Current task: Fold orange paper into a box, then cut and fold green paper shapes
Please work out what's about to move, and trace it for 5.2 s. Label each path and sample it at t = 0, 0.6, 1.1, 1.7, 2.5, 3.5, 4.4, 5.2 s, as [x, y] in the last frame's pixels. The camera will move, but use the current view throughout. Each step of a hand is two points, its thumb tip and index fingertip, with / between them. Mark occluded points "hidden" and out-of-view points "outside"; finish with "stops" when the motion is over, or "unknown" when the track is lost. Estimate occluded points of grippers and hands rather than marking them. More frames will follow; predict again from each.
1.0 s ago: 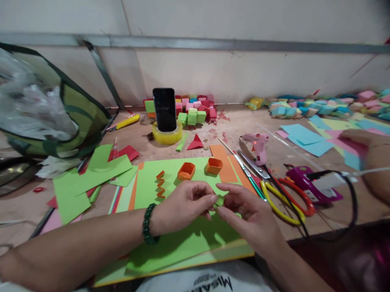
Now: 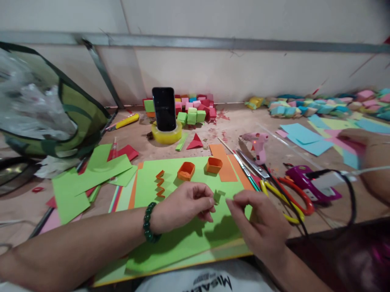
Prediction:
small folded green paper: [218, 197] [218, 197] [216, 196] [217, 194] [225, 196] [215, 200] [213, 191] [211, 191]
orange paper box: [186, 171] [186, 171] [186, 171] [186, 171] [186, 171] [186, 171] [186, 171] [193, 176]
left hand: [220, 203]/[212, 203] [219, 205]/[218, 209] [218, 203]/[215, 212] [222, 200]/[215, 207] [224, 205]/[221, 212] [209, 203]/[220, 198] [179, 169]/[179, 150] [195, 185]/[194, 173]
right hand: [230, 203]/[231, 201] [223, 200]/[219, 199] [225, 205]/[213, 201] [229, 213]/[213, 202] [222, 202]/[220, 197] [220, 206]/[218, 200] [223, 196]/[219, 191] [231, 195]/[225, 189]

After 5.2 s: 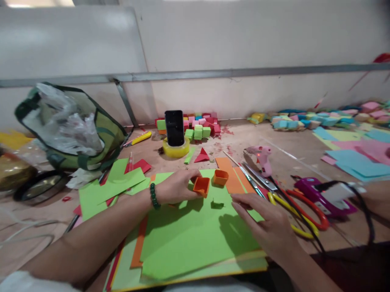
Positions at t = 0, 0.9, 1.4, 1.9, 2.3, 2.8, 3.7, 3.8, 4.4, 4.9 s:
orange zigzag paper strip: [172, 195] [172, 195] [172, 195] [176, 197] [210, 187] [203, 182] [200, 210] [203, 197] [195, 165] [199, 171]
pink hot glue gun: [261, 157] [261, 157] [261, 157] [261, 157] [262, 156] [274, 146] [293, 148] [294, 149] [285, 186] [266, 190]
left hand: [203, 196]/[202, 184] [184, 180]/[183, 162] [174, 209]/[178, 182] [171, 205]/[171, 200] [198, 183]/[196, 186] [202, 183]/[204, 174] [192, 207]/[200, 208] [198, 199]/[203, 197] [203, 176]/[199, 164] [208, 179]/[207, 173]
right hand: [237, 205]/[232, 199] [249, 206]/[246, 192] [261, 211]/[256, 202] [288, 188]/[286, 185] [259, 166]/[265, 169] [265, 154]/[267, 152] [278, 160]/[269, 160] [277, 163]/[267, 159] [264, 199]/[257, 198] [248, 205]/[249, 209]

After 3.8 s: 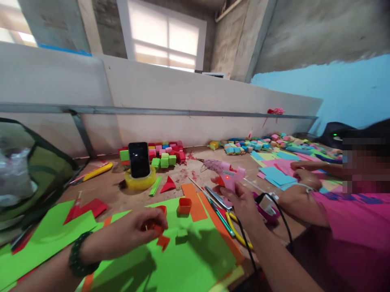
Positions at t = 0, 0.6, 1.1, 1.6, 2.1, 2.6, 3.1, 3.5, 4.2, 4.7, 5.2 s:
orange zigzag paper strip: [158, 233] [150, 200] [153, 206] [153, 205] [154, 203] [155, 204] [159, 216] [119, 182] [126, 185] [130, 186] [126, 190]
pink hot glue gun: [227, 174] [223, 205] [208, 212] [208, 216] [208, 219] [206, 219] [224, 216] [221, 168] [212, 179] stops
left hand: [157, 236]/[163, 233] [159, 209]/[158, 196] [164, 212]/[165, 204] [161, 209]/[162, 202] [162, 209]/[162, 202] [162, 210]/[162, 203] [167, 223]/[166, 218] [130, 190]/[128, 180] [130, 188]/[125, 188] [131, 190]/[127, 188] [132, 192]/[127, 188]
right hand: [219, 186]/[215, 182] [211, 221]/[210, 221] [198, 230]/[202, 234] [199, 236]/[204, 244] [198, 237]/[193, 227] [197, 238]/[190, 223] [210, 211]/[212, 200] [214, 174]/[222, 181] [218, 199]/[219, 203] [217, 206]/[218, 212] [219, 207]/[219, 210]

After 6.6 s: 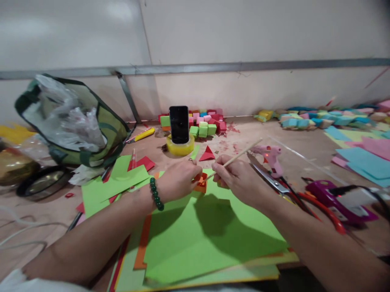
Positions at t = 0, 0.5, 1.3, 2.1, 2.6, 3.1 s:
wooden skewer: [237, 157] [225, 163] [228, 162] [225, 168] [235, 163] [270, 201]
left hand: [196, 179]/[197, 180] [198, 179]/[200, 181] [197, 186]/[204, 180] [197, 187]/[206, 177] [197, 188]/[207, 171] [194, 196]/[210, 159]
right hand: [213, 164]/[217, 176] [207, 170]/[212, 183] [210, 169]/[213, 181] [208, 173]/[213, 184] [214, 168]/[218, 184] [272, 197]/[254, 180]

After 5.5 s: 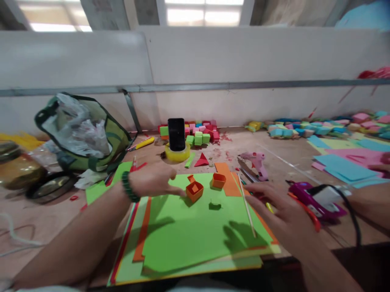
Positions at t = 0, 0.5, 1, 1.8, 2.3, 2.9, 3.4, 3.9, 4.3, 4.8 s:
orange zigzag paper strip: [193, 184] [195, 183] [225, 181] [196, 160] [199, 166] [201, 167] stops
orange paper box: [194, 192] [201, 192] [224, 185] [193, 164] [195, 169] stops
pink hot glue gun: [255, 161] [255, 161] [255, 161] [255, 160] [267, 150] [270, 186] [249, 189] [248, 193] [246, 193] [245, 189]
left hand: [185, 193]/[171, 185] [190, 180]/[199, 185] [211, 175]/[209, 168] [203, 169]/[201, 167] [203, 171]/[202, 168] [204, 172]/[204, 168] stops
right hand: [250, 195]/[245, 189] [215, 201]/[214, 178] [215, 194]/[227, 171] [256, 168]/[263, 170] [258, 158]/[262, 164] [253, 195]/[249, 192] [236, 199]/[226, 185] [237, 202]/[231, 196] [237, 201]/[228, 197] [237, 200]/[228, 190]

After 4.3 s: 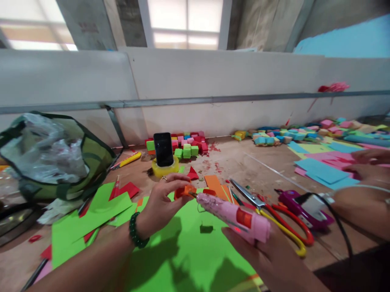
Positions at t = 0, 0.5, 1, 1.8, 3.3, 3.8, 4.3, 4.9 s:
orange zigzag paper strip: [188, 191] [188, 188] [190, 191] [161, 165] [185, 193] stops
orange paper box: [182, 194] [182, 192] [185, 196] [161, 180] [180, 197] stops
pink hot glue gun: [235, 216] [233, 212] [260, 209] [248, 157] [242, 171] stops
left hand: [192, 193]/[194, 189] [191, 193]/[193, 189] [194, 197]/[194, 194] [168, 177]/[169, 173] [188, 203]/[185, 186] [165, 194]/[167, 189] [164, 184]/[163, 180] [175, 199]/[169, 177]
right hand: [226, 226]/[217, 219] [226, 225]/[216, 211] [234, 217]/[228, 203] [241, 162]/[248, 171] [237, 225]/[231, 221] [236, 235]/[230, 232] [225, 234]/[221, 234] [222, 231]/[220, 228]

